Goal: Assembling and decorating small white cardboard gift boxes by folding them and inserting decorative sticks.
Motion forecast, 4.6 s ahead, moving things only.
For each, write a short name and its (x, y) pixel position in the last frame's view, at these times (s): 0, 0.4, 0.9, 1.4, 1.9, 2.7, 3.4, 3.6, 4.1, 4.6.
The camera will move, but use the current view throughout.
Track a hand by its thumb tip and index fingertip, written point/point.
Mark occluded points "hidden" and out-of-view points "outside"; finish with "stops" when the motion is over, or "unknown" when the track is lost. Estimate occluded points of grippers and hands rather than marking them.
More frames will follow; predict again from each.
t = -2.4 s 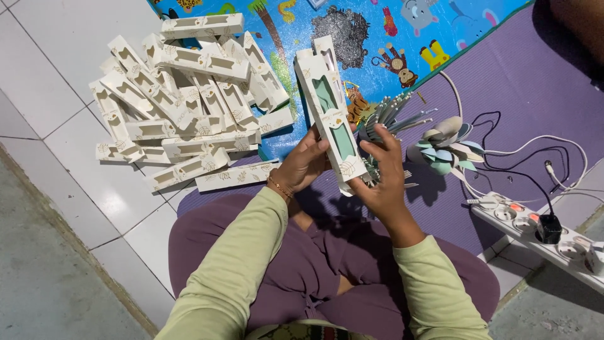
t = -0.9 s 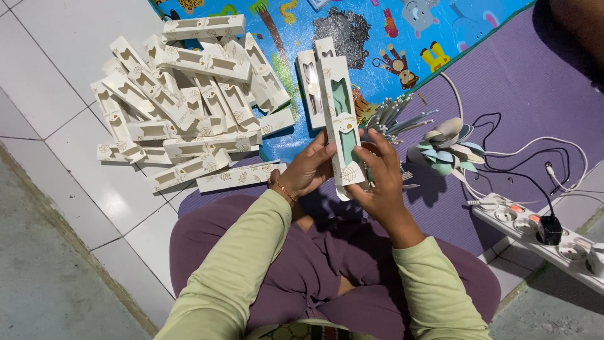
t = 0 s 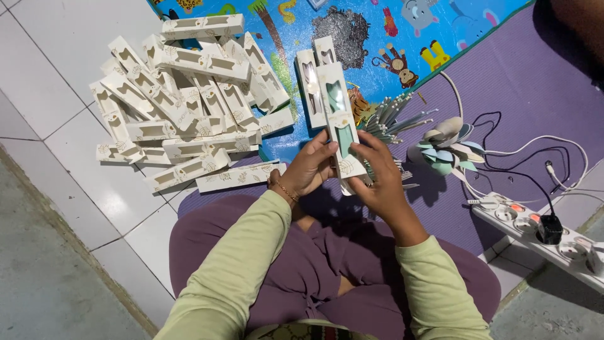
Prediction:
white window box with green cutlery: (341, 123) (325, 122) (360, 165) (342, 177) (337, 175) (347, 172) (348, 167) (352, 167) (351, 168) (334, 188)
left hand: (335, 144)/(343, 127) (333, 141)/(332, 122) (345, 168)/(335, 120) (352, 171)/(360, 151) (349, 163)/(352, 139) (349, 163)/(355, 146) (349, 163)/(357, 142) (356, 169)/(364, 147) (355, 169)/(365, 147) (348, 161)/(357, 140)
right hand: (346, 172)/(351, 144) (352, 172)/(371, 135) (381, 176)/(377, 148) (375, 164)/(376, 136) (361, 163)/(362, 151) (381, 151)/(372, 147) (365, 159)/(366, 155) (362, 160)/(368, 162) (362, 158)/(366, 156) (362, 163)/(360, 149)

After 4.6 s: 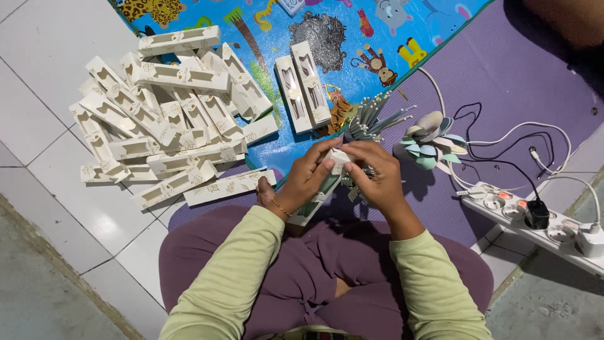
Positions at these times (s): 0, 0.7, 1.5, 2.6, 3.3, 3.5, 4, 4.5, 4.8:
white window box with green cutlery: (319, 189) (321, 189) (330, 176) (318, 190) (317, 190) (317, 190) (317, 190) (316, 190) (335, 166)
left hand: (331, 161)/(338, 139) (327, 158)/(335, 144) (332, 161)/(331, 152) (330, 160)/(337, 150) (330, 161)/(337, 148) (328, 162)/(334, 145) (329, 162)/(337, 145) stops
right hand: (346, 162)/(343, 149) (342, 164)/(341, 148) (358, 154)/(353, 151) (358, 164)/(350, 160) (356, 166)/(350, 161) (358, 166)/(351, 163) (358, 164)/(350, 162) (351, 168)/(346, 161) (345, 158)/(348, 160)

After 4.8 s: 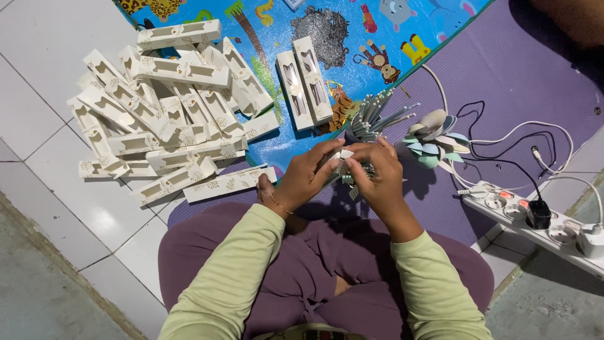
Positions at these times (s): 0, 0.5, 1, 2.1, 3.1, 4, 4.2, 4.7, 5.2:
white window box with green cutlery: (337, 165) (338, 166) (321, 185) (332, 167) (331, 165) (331, 166) (337, 169) (338, 180) (338, 181)
left hand: (336, 163)/(341, 143) (339, 163)/(346, 145) (330, 154)/(340, 140) (329, 155)/(337, 146) (333, 171)/(342, 159) (333, 171)/(340, 165) (335, 183)/(340, 159) (340, 194)/(347, 171) (341, 194)/(348, 175)
right hand: (347, 157)/(350, 159) (347, 157)/(348, 154) (347, 161)/(346, 153) (345, 161)/(343, 149) (349, 161)/(344, 145) (348, 166)/(339, 146) (360, 165)/(350, 148) (358, 169)/(353, 170) (357, 168)/(350, 170)

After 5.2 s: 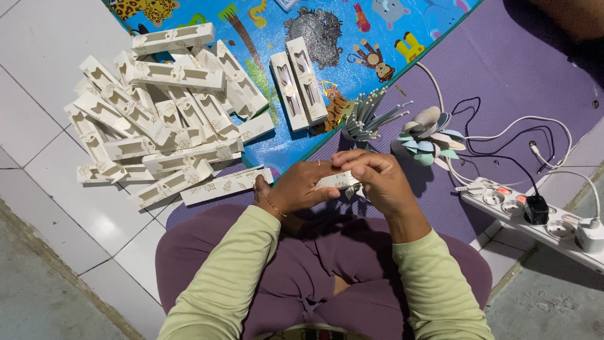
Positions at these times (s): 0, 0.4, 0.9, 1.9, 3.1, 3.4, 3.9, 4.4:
white window box with green cutlery: (335, 180) (336, 177) (333, 171) (289, 134) (279, 138) (265, 148) (300, 103) (296, 91)
left hand: (338, 194)/(345, 175) (336, 191)/(346, 172) (277, 135)/(331, 136) (284, 124)/(258, 100) (245, 116)/(257, 94) (223, 113)/(214, 92) (237, 113)/(218, 93) (243, 113)/(226, 92)
right hand: (353, 168)/(346, 169) (355, 164)/(344, 164) (385, 140)/(384, 118) (321, 172)/(320, 150) (307, 195)/(313, 156) (299, 199)/(310, 167) (310, 137)/(326, 122) (305, 120)/(320, 106)

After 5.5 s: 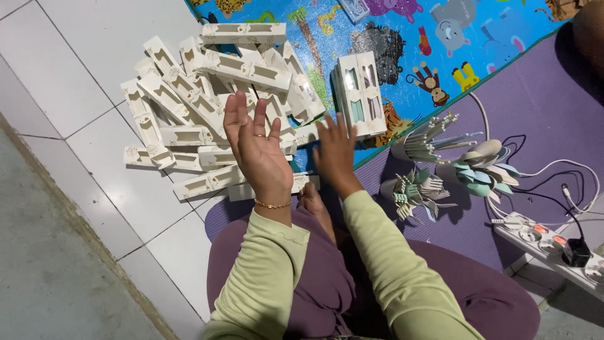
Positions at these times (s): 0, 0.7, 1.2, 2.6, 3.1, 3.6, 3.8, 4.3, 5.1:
white cardboard window box: (306, 135) (335, 168) (510, 244) outside (401, 171) (403, 173) (410, 170) (374, 156) (386, 155)
left hand: (246, 118)/(232, 95) (252, 114)/(243, 94) (355, 154)/(366, 130) (391, 197)/(394, 175) (324, 157)/(353, 135) (316, 146)/(353, 143) (324, 143)/(356, 143) (309, 132)/(332, 131) (319, 131)/(346, 125)
right hand: (317, 148)/(317, 123) (354, 181)/(356, 161) (431, 200)/(406, 196) (429, 202)/(428, 199) (355, 228)/(349, 216) (380, 230)/(375, 222) (391, 222)/(392, 205) (451, 198)/(457, 185) (490, 203)/(492, 197)

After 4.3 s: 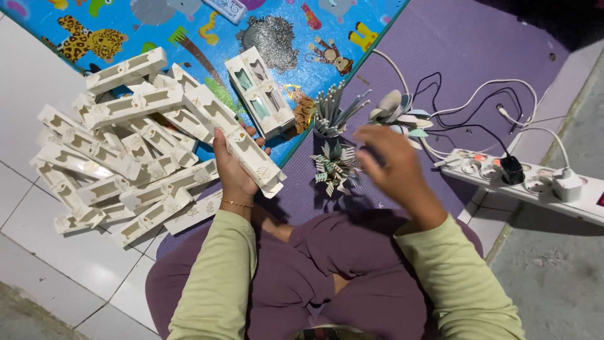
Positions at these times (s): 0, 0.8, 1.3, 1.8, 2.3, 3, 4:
white cardboard window box: (236, 138) (235, 135) (246, 136) (258, 135) (290, 161) (278, 150) (211, 133)
pale pink plastic spoon: hidden (418, 131) (408, 129) (448, 118) (374, 147) (318, 148) (324, 129)
left hand: (213, 133)/(241, 124) (209, 129)/(244, 115) (217, 129)/(250, 107) (235, 131)/(255, 105) (278, 153)/(304, 132) (263, 143)/(282, 122) (184, 134)/(198, 107)
right hand: (356, 151)/(356, 137) (416, 141)/(419, 135) (408, 138)/(411, 128) (467, 112)/(462, 100) (403, 113)/(402, 101) (322, 155)/(319, 127) (359, 161)/(351, 154)

